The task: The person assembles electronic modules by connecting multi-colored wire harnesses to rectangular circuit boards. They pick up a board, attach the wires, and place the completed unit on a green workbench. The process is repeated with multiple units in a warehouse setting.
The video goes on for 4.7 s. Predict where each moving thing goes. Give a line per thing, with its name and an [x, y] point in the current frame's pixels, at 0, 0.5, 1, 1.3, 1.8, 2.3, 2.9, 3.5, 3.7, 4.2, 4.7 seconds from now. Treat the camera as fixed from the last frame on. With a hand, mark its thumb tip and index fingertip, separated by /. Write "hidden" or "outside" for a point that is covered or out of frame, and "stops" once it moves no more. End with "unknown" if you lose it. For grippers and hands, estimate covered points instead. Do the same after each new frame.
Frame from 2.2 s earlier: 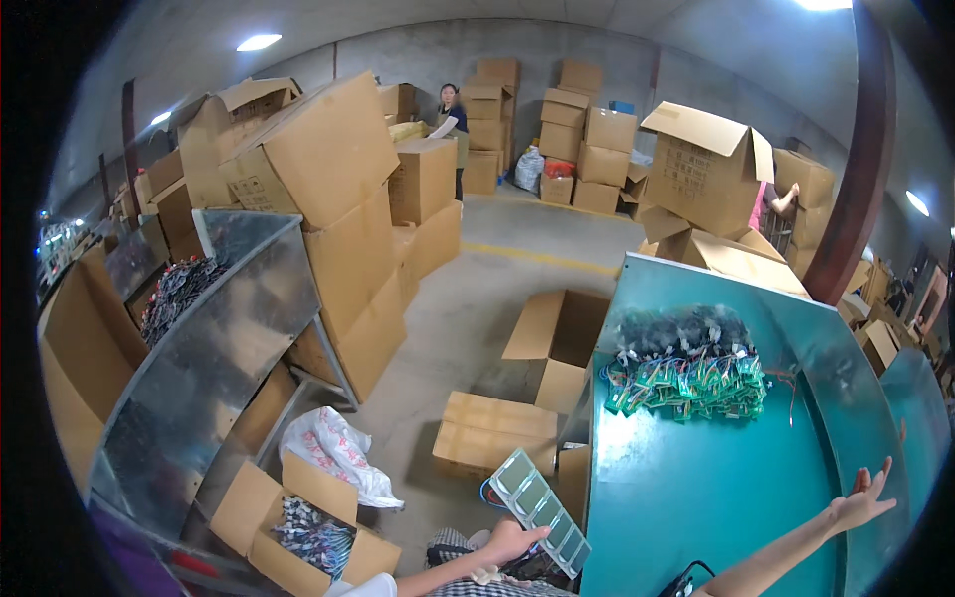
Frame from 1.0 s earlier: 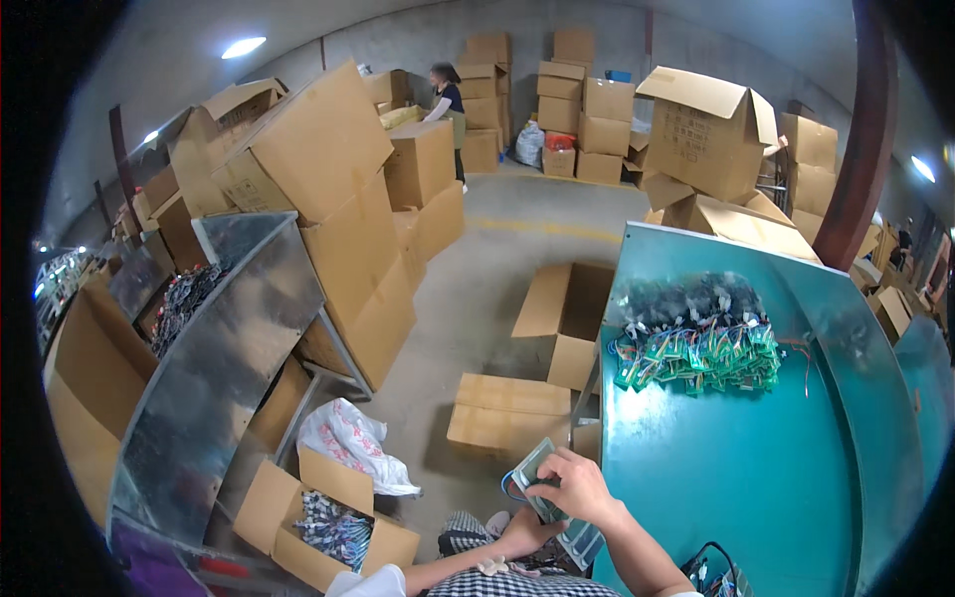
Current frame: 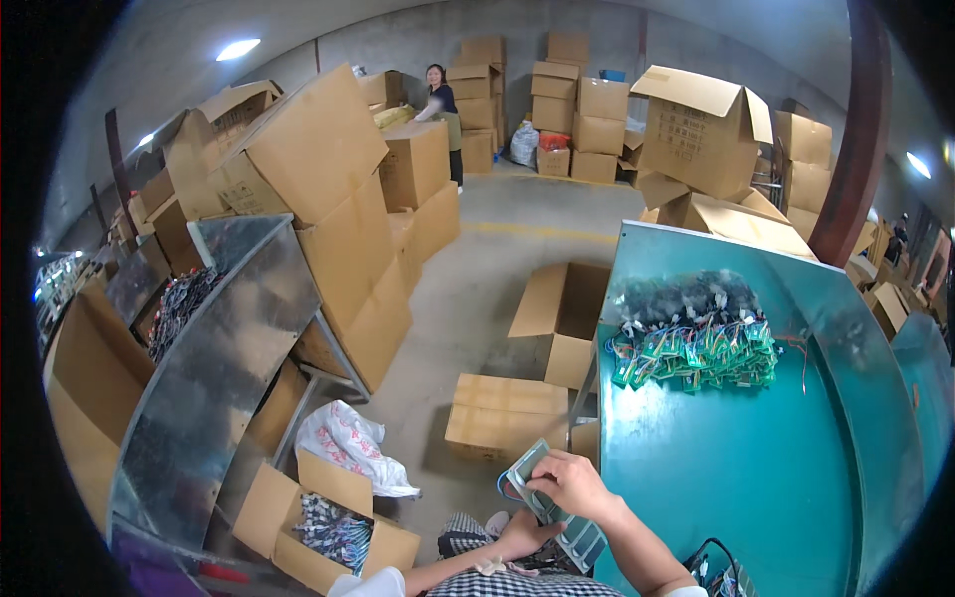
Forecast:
green LCD circuit board strip with wires: [549, 503] [549, 501] [548, 508] [546, 507] [502, 471] [527, 456] [531, 461] [543, 460] [556, 463] [517, 478] [567, 469]
left hand: [564, 524]/[556, 508] [563, 527]/[554, 511] [563, 528]/[557, 512] [565, 532]/[556, 518] [503, 484]/[500, 479] [526, 470]/[526, 469] [546, 494]/[536, 462] [559, 493]/[555, 469] [561, 486]/[561, 471] [527, 473]/[548, 471] [586, 443]/[610, 425]
right hand: [532, 487]/[541, 478] [529, 491]/[543, 483] [518, 478]/[537, 474] [532, 475]/[541, 475] [676, 538]/[680, 536] [617, 534]/[629, 529] [528, 475]/[556, 428] [548, 464]/[560, 443] [582, 452]/[587, 439] [582, 494]/[566, 490] [610, 516]/[608, 505]

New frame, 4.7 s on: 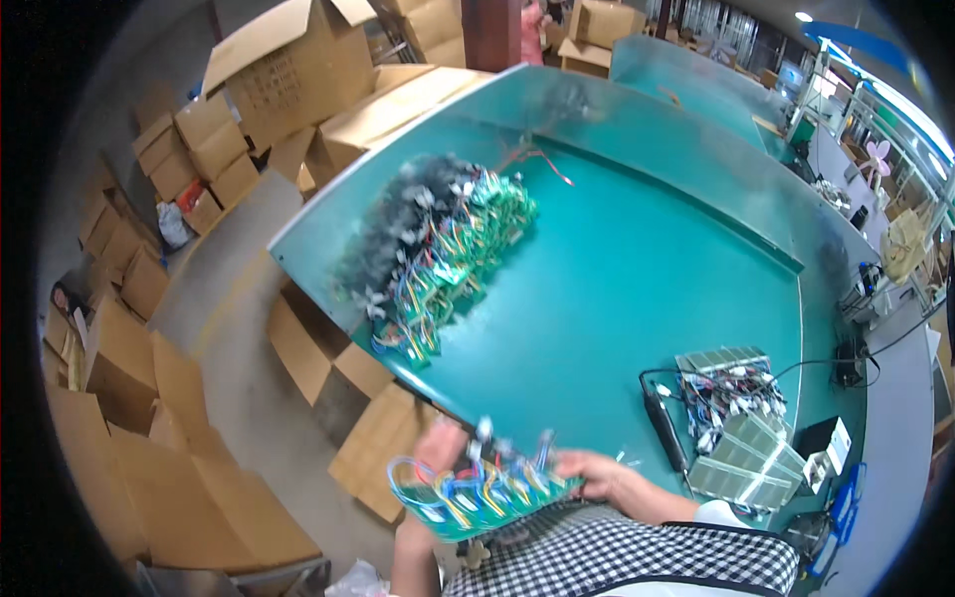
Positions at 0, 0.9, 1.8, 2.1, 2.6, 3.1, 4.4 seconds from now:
green LCD circuit board strip with wires: [485, 497] [544, 426] [489, 423] [487, 428] [478, 424] [490, 424] [486, 438]
left hand: [470, 485]/[464, 447] [501, 458]/[496, 440] [456, 448]/[449, 432] [462, 458]/[448, 440] [454, 455]/[439, 439] [471, 453]/[456, 433] [472, 458]/[455, 438]
right hand: [555, 466]/[541, 456] [604, 395]/[608, 379] [537, 400]/[526, 383] [529, 407]/[524, 395] [537, 416]/[525, 399] [520, 424]/[510, 399] [514, 440]/[494, 419]

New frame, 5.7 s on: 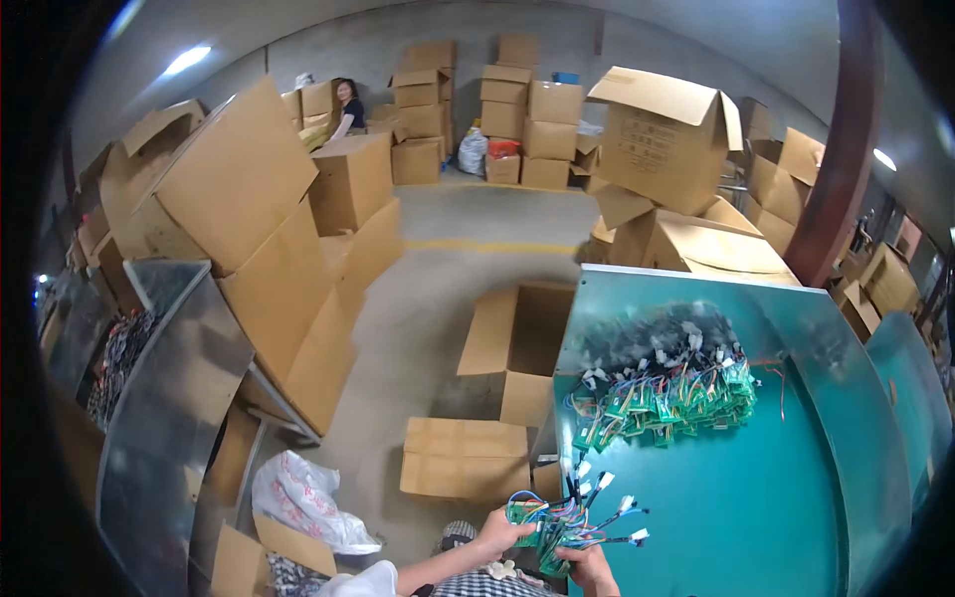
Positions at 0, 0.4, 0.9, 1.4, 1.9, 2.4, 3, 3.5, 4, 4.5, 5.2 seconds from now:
green LCD circuit board strip with wires: [558, 527] [552, 526] [548, 523] [540, 521] [545, 519] [558, 519] [570, 527] [682, 438] [663, 386] [664, 395] hidden
left hand: [535, 526]/[536, 510] [536, 523]/[538, 507] [534, 517]/[536, 505] [534, 517]/[535, 505] [532, 516]/[528, 505] [512, 505]/[511, 500] [551, 495]/[575, 508] [625, 434]/[631, 439] [654, 403]/[657, 381] [641, 395]/[639, 370] [608, 515]/[618, 498]
right hand: [553, 553]/[561, 525] [552, 546]/[555, 518] [543, 536]/[551, 512] [532, 538]/[543, 522] [529, 537]/[540, 519] [541, 539]/[562, 512] [547, 543]/[567, 510] [661, 447]/[681, 423] [648, 407]/[676, 378] [650, 430]/[675, 400] outside

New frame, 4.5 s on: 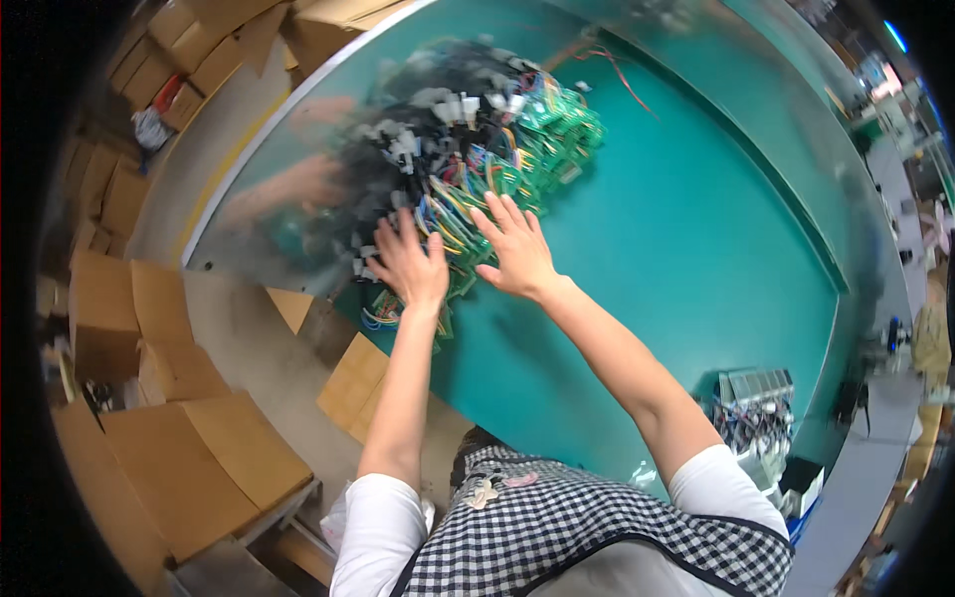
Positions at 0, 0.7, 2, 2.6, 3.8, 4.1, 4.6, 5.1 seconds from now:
green LCD circuit board strip with wires: [754, 385] [750, 371] [743, 373] [856, 415] [605, 442] [576, 450] [574, 447] [557, 448]
left hand: [433, 235]/[402, 211] [528, 385]/[521, 360] [598, 454]/[595, 438] [739, 448]/[740, 444] [665, 503]/[666, 437] [655, 507]/[652, 445] [653, 505]/[651, 442] [643, 505]/[631, 441]
right hand: [482, 270]/[480, 212] [752, 365]/[769, 366] [792, 354]/[795, 336] [858, 441]/[873, 430] [695, 482]/[724, 461] [671, 475]/[680, 463] [665, 476]/[676, 465] [663, 475]/[673, 462]

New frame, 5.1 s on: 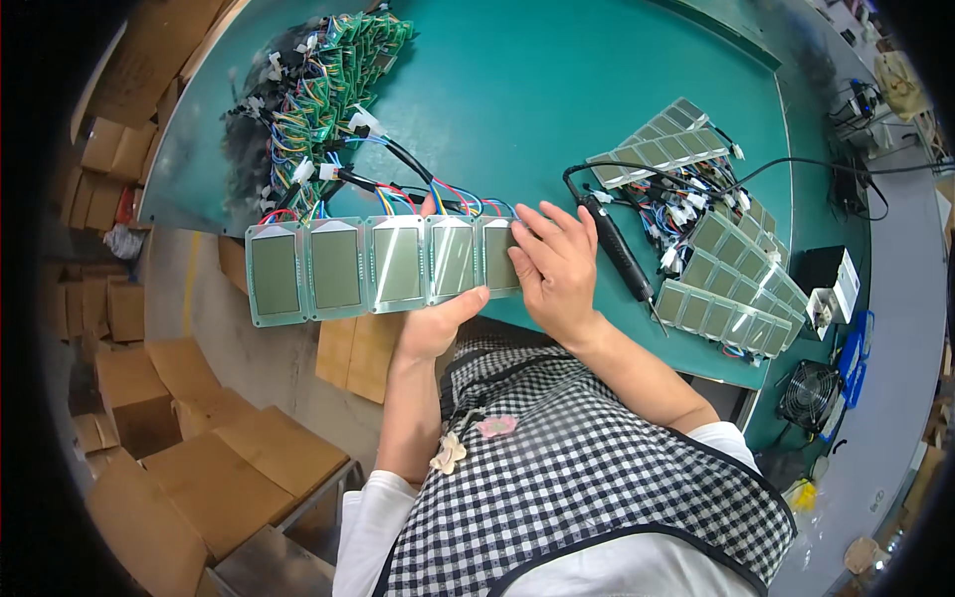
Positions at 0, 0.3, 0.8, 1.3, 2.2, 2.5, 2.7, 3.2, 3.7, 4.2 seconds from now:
green LCD circuit board strip with wires: [400, 264] [401, 260] [397, 266] [411, 266] [381, 269] [410, 276] [446, 272] [414, 265] [453, 270] [454, 272]
left hand: [484, 290]/[431, 207] [482, 285]/[428, 205] [457, 288]/[407, 215] [479, 297]/[428, 215] [447, 292]/[393, 219] [498, 309]/[439, 221] [524, 315]/[479, 222] [495, 293]/[444, 215] [527, 293]/[487, 225] [523, 298]/[488, 235]
right hand: [515, 250]/[517, 228] [515, 256]/[516, 248] [572, 269]/[589, 241] [539, 271]/[535, 251] [568, 278]/[575, 276] [565, 263]/[577, 237] [502, 272]/[491, 220] [559, 285]/[567, 279] [501, 271]/[494, 203] [485, 280]/[487, 272]

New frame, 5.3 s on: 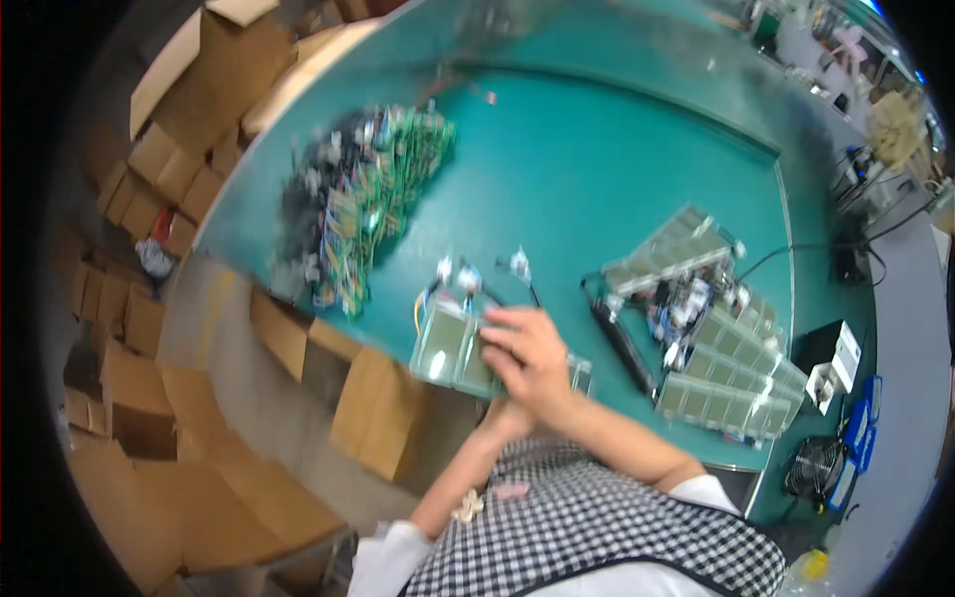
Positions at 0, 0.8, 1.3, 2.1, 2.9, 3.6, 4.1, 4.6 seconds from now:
green LCD circuit board strip with wires: [495, 361] [504, 343] [496, 348] [500, 350] [487, 359] [455, 339] [488, 362] [501, 348]
left hand: [550, 391]/[540, 349] [564, 386]/[557, 348] [563, 389]/[555, 348] [557, 386]/[547, 345] [548, 383]/[536, 347] [511, 370]/[484, 318] [560, 386]/[554, 349] [562, 383]/[559, 350]
right hand: [489, 354]/[489, 329] [484, 376]/[514, 355] [495, 381]/[509, 353] [493, 346]/[498, 320] [488, 354]/[493, 339] [594, 370]/[610, 361] [461, 330]/[450, 285] [476, 321]/[473, 293]

